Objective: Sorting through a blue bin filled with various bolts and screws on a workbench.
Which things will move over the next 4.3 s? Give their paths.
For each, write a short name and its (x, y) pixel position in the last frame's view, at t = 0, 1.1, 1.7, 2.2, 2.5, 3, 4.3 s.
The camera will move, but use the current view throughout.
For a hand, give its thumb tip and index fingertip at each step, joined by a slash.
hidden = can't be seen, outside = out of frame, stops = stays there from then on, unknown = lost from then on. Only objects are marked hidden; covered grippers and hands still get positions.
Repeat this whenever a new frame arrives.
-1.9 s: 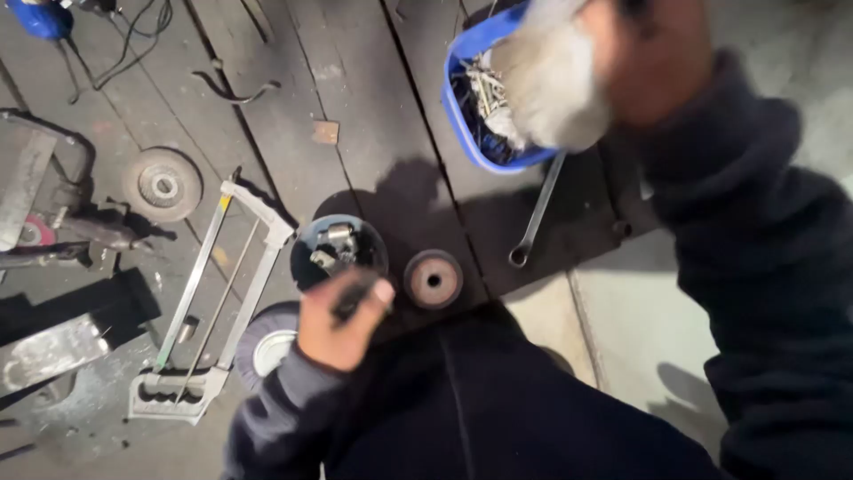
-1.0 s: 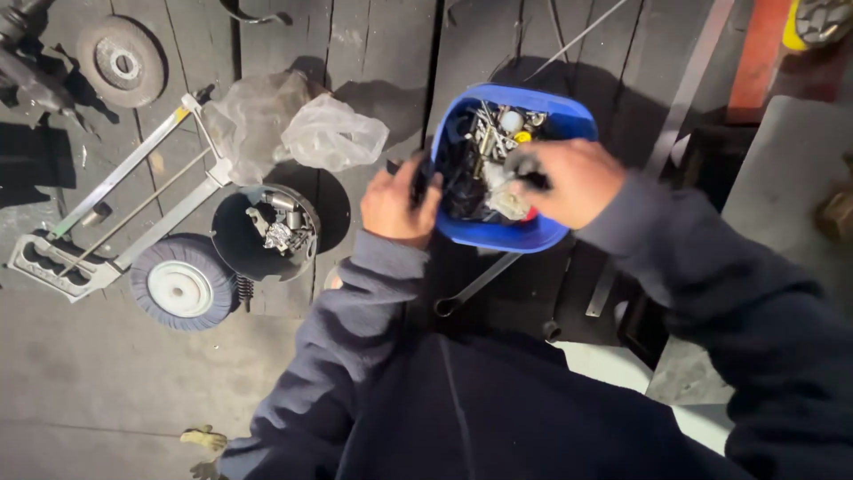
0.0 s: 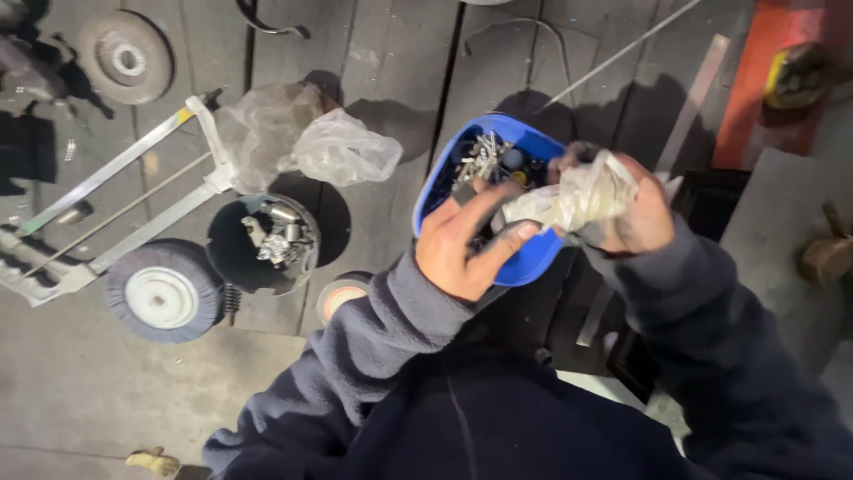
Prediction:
small crumpled plastic bag of parts: (573, 197) hidden (380, 229) stops
small yellow cap: (518, 177) (518, 177) (518, 177) (518, 177) (504, 183) (462, 177) (462, 177)
left hand: (530, 232)/(515, 187) (429, 215)/(413, 192) (376, 247)/(369, 243) (398, 314)/(393, 303) (398, 312)/(393, 301) (397, 310)/(395, 300) (401, 307)/(397, 295)
right hand: (610, 153)/(573, 155) (527, 250)/(497, 215) (505, 267)/(484, 249) (502, 237)/(487, 202) (492, 234)/(492, 183) (500, 280)/(473, 259) (485, 223)/(498, 158)

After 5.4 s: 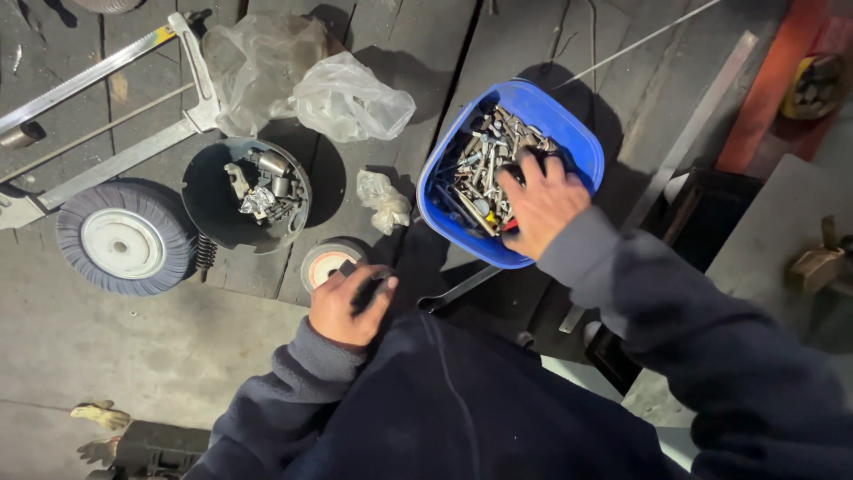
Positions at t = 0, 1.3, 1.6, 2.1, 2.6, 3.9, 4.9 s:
red packet with white lettering: (509, 224) (497, 157) (509, 138) stops
flat grey metal piece: (346, 269) (343, 268) (343, 268) (345, 267) (342, 266) (348, 267) (359, 245)
left hand: (391, 283)/(387, 272) (388, 282)/(385, 272) (389, 281)/(384, 272) (390, 283)/(386, 271) (387, 280)/(384, 270) (393, 283)/(389, 270) (407, 264)/(401, 252)
right hand: (507, 242)/(502, 175) (504, 165)/(497, 137) (543, 162)/(544, 144) (464, 207)/(489, 157) (511, 184)/(513, 167) (491, 192)/(512, 154) (500, 176)/(503, 157)

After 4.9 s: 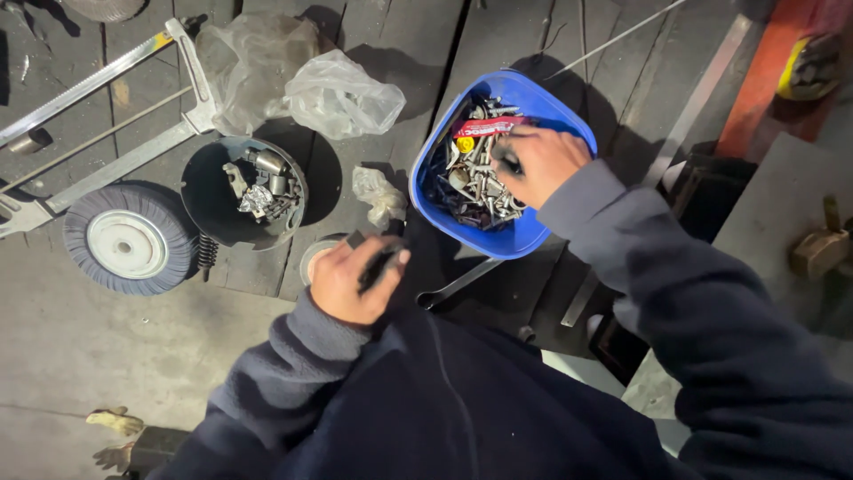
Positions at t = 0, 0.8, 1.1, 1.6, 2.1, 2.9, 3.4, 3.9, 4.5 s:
light grey wall anchor: hidden hidden hidden (631, 141) (640, 118) (601, 127) stops
left hand: (402, 258)/(396, 246) (411, 232)/(404, 215) (443, 205)/(440, 185) (486, 204)/(512, 199) (483, 203)/(498, 195) (503, 202)/(526, 191) (466, 185)/(459, 175) (514, 189)/(516, 171) (525, 176)/(526, 164)
right hand: (496, 170)/(498, 152) (498, 162)/(503, 143) (557, 182)/(555, 173) (643, 124)/(628, 129) (647, 118)/(618, 127) (598, 145)/(602, 126) stops

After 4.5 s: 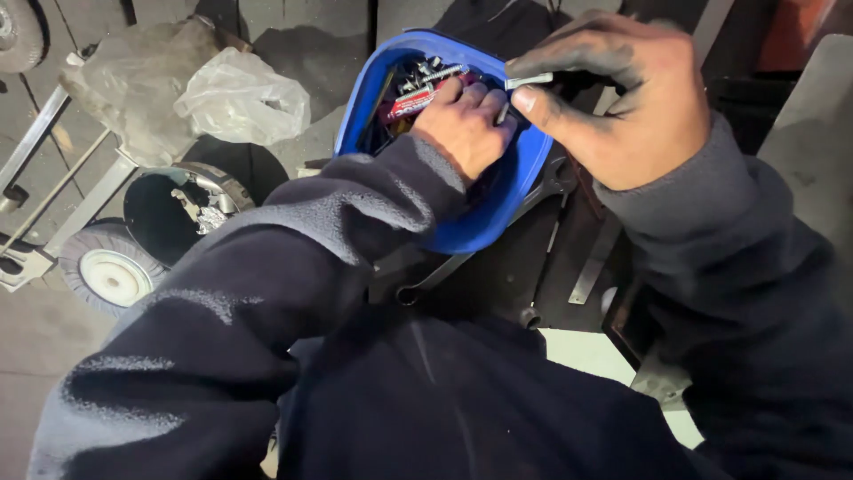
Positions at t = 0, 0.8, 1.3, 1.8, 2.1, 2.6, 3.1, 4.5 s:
red packet with white lettering: (420, 99) (420, 99) (420, 99) (420, 99) (420, 99) (420, 99) (420, 99) (381, 127)
light grey wall anchor: (528, 80) (531, 79) (525, 93) (491, 183) (491, 175) (489, 189) (494, 200) (552, 72)
flat grey metal piece: hidden hidden hidden (322, 181) (323, 181) (314, 196) (334, 210) hidden
left hand: (498, 137)/(499, 121) (497, 146)/(499, 132) (479, 176)/(480, 134) (435, 225)/(419, 204) (436, 214)/(420, 193) (436, 219)/(415, 192) (440, 231)/(420, 196) (468, 140)/(469, 123)
right hand: (531, 97)/(529, 75) (533, 97)/(530, 75) (519, 108)/(520, 83) (491, 202)/(489, 172) (487, 193)/(485, 167) (488, 195)/(486, 173) (482, 204)/(490, 178) (557, 93)/(569, 70)

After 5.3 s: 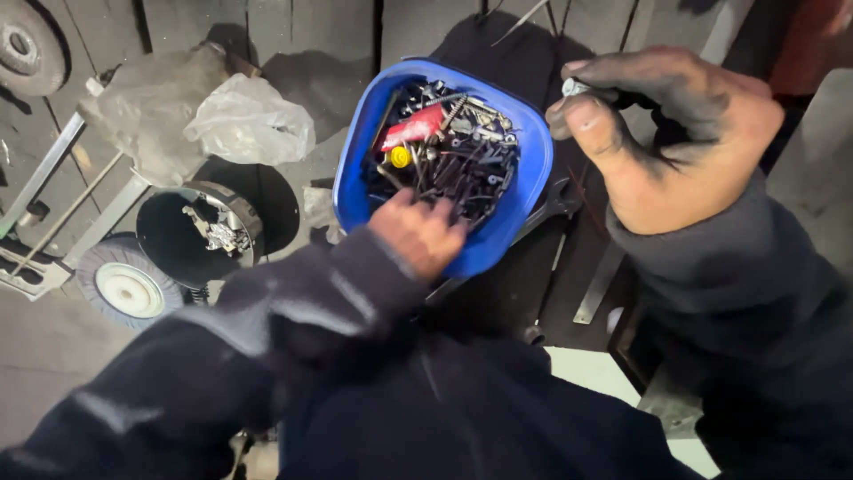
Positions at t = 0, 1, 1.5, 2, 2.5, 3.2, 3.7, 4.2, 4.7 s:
red packet with white lettering: (413, 128) (393, 101) (413, 188) stops
light grey wall anchor: (573, 88) (575, 92) (584, 95) (569, 79) (510, 161) (495, 186) (494, 184) (487, 186) (487, 152)
brownish metal screw: hidden hidden hidden hidden (458, 183) (469, 198) (461, 186) (460, 187) (436, 170)
left hand: (447, 241)/(460, 222) (419, 150)/(419, 97) (455, 183)/(459, 136) (433, 121)/(439, 88) (457, 201)/(446, 183) (463, 216)/(454, 200) (443, 204)/(432, 186) (432, 181)/(416, 209) (409, 191)/(412, 177)
right hand: (575, 108)/(587, 86) (580, 111)/(592, 97) (587, 118)/(601, 101) (575, 100)/(583, 77) (504, 177)/(505, 152) (492, 196)/(494, 175) (483, 189)/(491, 165) (481, 197)/(488, 167) (494, 165)/(486, 134)

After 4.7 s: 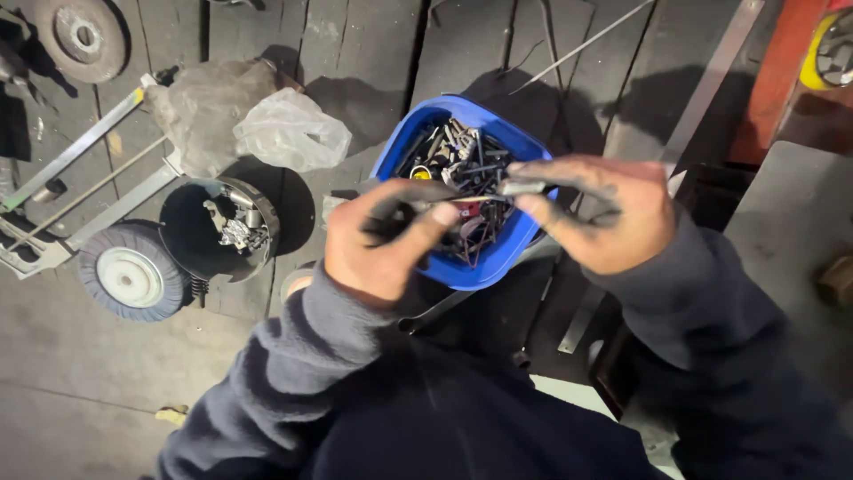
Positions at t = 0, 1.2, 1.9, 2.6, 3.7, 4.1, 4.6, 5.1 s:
red packet with white lettering: (465, 208) (465, 208) (465, 208) (495, 204) (491, 217) (482, 207) hidden hidden
light grey wall anchor: (521, 188) (569, 170) (567, 167) (572, 160) (570, 164) (571, 179) (571, 181) (534, 192)
left hand: (448, 214)/(451, 203) (463, 265)/(471, 232) (488, 264)/(477, 230) (510, 251)/(503, 232) (482, 258)/(480, 230) (491, 281)/(490, 238) (493, 266)/(488, 210) (494, 250)/(460, 192)
right hand: (526, 200)/(523, 173) (561, 181)/(584, 165) (566, 176)/(582, 158) (570, 170)/(588, 155) (573, 175)/(598, 161) (576, 190)/(594, 173) (576, 185)/(601, 171) (538, 188)/(541, 182)

